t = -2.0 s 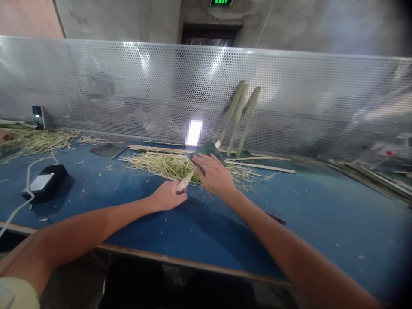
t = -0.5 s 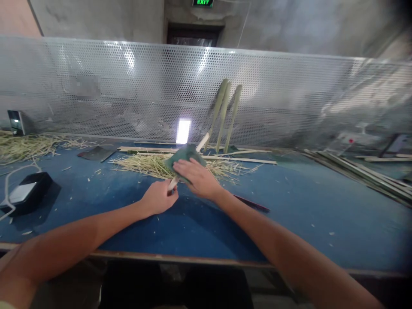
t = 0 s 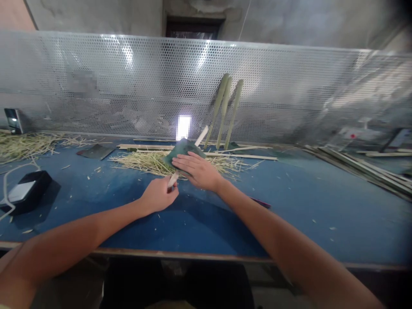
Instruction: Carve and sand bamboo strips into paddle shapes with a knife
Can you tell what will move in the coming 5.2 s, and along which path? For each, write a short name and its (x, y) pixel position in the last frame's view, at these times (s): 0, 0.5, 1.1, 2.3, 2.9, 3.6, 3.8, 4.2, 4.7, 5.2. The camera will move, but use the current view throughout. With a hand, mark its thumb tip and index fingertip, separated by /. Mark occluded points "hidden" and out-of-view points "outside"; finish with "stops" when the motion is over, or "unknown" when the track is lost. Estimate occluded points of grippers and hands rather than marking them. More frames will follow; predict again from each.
carved bamboo paddle strip: (177, 174) (178, 175) (186, 167) (188, 155) (181, 172) (193, 167) (186, 168) (187, 168) (182, 171) (181, 169)
green and maroon sandpaper sheet: (184, 154) (186, 158) (202, 146) (182, 160) (188, 157) (218, 134) (198, 149) (203, 144) (191, 152) (180, 163)
left hand: (175, 188)/(174, 189) (175, 189)/(175, 190) (178, 189)/(176, 192) (175, 187)/(173, 190) (177, 188)/(174, 192) (180, 192)/(177, 195) (178, 190)/(175, 193) (182, 194)/(174, 194) (180, 192)/(171, 193) (177, 192)/(169, 194)
right hand: (181, 173)/(169, 164) (180, 174)/(171, 164) (194, 160)/(185, 151) (175, 178)/(165, 170) (182, 174)/(172, 165) (211, 147)/(203, 139) (189, 166)/(181, 156) (195, 160)/(185, 150) (186, 169)/(175, 161) (180, 182)/(168, 169)

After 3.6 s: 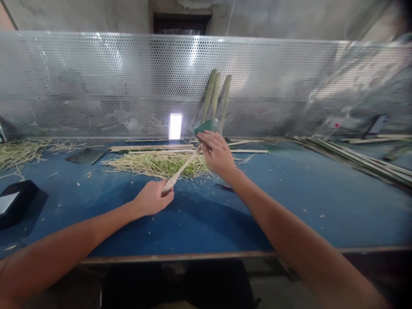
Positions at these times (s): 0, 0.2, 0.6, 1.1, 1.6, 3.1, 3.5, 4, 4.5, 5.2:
carved bamboo paddle strip: (185, 166) (177, 167) (179, 167) (174, 170) (173, 168) (173, 171) stops
green and maroon sandpaper sheet: (207, 130) (188, 147) (194, 141) (181, 151) (171, 162) (185, 147) (180, 153) (201, 133) (180, 152) (179, 155)
left hand: (173, 192)/(170, 195) (171, 190)/(168, 193) (175, 194)/(167, 195) (173, 192)/(164, 194) (169, 192)/(161, 195) (169, 193)/(156, 195) (172, 191)/(161, 199) (172, 190)/(167, 200) (172, 188)/(170, 196) (173, 189)/(171, 197)
right hand: (202, 144)/(194, 136) (180, 165)/(172, 155) (186, 158)/(176, 149) (178, 168)/(166, 161) (172, 182)/(158, 170) (183, 164)/(172, 156) (177, 169)/(167, 157) (198, 148)/(189, 138) (178, 168)/(166, 160) (176, 172)/(164, 165)

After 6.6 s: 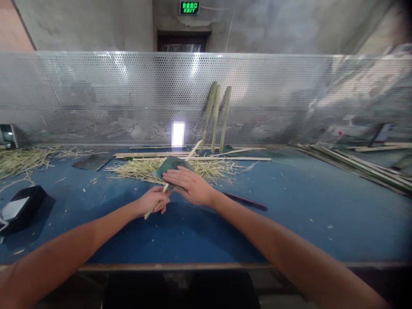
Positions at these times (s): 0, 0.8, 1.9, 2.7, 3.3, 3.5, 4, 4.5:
carved bamboo paddle strip: (167, 186) (175, 179) (170, 181) (171, 179) (166, 186) (172, 181) (176, 180) (180, 183)
green and maroon sandpaper sheet: (174, 169) (184, 158) (169, 173) (167, 176) (171, 170) (179, 165) (201, 142) (212, 143)
left hand: (173, 194)/(177, 197) (176, 196)/(178, 198) (175, 193)/(177, 193) (174, 194)/(176, 194) (174, 194)/(173, 200) (176, 196)/(175, 201) (178, 202)/(163, 208) (170, 210)/(161, 207)
right hand: (173, 186)/(160, 177) (181, 173)/(171, 166) (168, 193)/(155, 182) (167, 195)/(154, 186) (168, 191)/(156, 181) (176, 180)/(164, 171) (198, 157)/(188, 148) (217, 139)/(211, 142)

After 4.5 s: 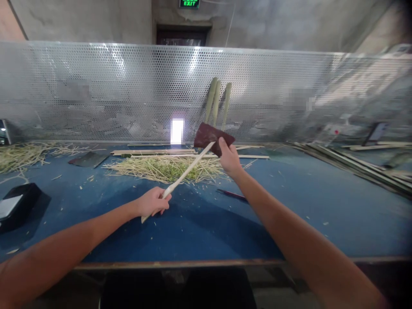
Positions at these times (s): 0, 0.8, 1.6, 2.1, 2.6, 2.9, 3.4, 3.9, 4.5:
carved bamboo paddle strip: (180, 180) (182, 166) (176, 166) (173, 166) stops
green and maroon sandpaper sheet: (213, 140) (207, 155) (200, 164) (203, 158) (201, 161) (206, 154) (203, 157) (197, 164) (204, 155)
left hand: (170, 208)/(160, 205) (165, 187)/(160, 187) unknown
right hand: (218, 136)/(211, 140) (210, 144)/(208, 146) (205, 146)/(202, 150) (207, 146)/(203, 150) (206, 145)/(203, 150) (212, 142)/(206, 149) (210, 143)/(205, 149) (205, 145)/(202, 155) (208, 142)/(205, 149)

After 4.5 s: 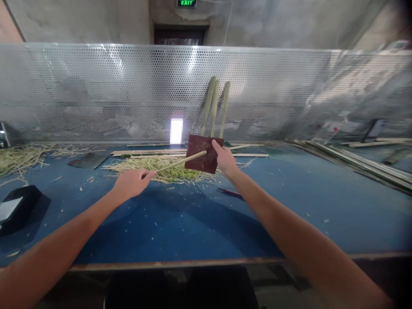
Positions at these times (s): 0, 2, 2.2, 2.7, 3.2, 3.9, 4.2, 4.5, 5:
green and maroon sandpaper sheet: (203, 154) (202, 157) (201, 158) (198, 160) (203, 155) (197, 158) (195, 160) (198, 156) (195, 166)
left hand: (156, 172)/(143, 185) (153, 168)/(139, 184) (153, 169)/(139, 183) (153, 168)/(136, 180) (154, 170)/(139, 182) (153, 170)/(140, 183) (153, 170)/(139, 183) (152, 168)/(138, 182) (154, 170)/(141, 183)

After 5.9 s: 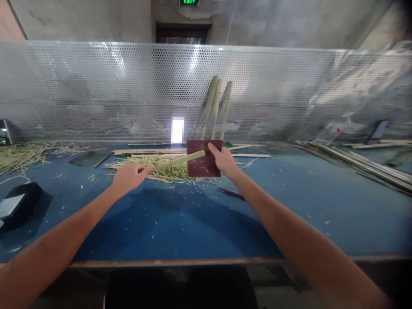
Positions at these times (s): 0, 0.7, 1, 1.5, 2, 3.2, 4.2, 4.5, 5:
green and maroon sandpaper sheet: (204, 159) (199, 163) (194, 169) (200, 162) (205, 156) (206, 153) (191, 146) (196, 144) (196, 150)
left hand: (153, 166)/(137, 178) (154, 167)/(137, 179) (155, 168)/(139, 180) (154, 168)/(139, 180) (153, 166)/(137, 179) (157, 171)/(146, 186) (162, 176)/(148, 185) (161, 182)/(148, 186) (161, 185)/(148, 188)
right hand: (205, 146)/(205, 156) (202, 149)/(205, 160) (197, 153)/(200, 161) (203, 148)/(204, 158) (207, 145)/(207, 157) (204, 146)/(201, 152) (192, 162)/(183, 149) stops

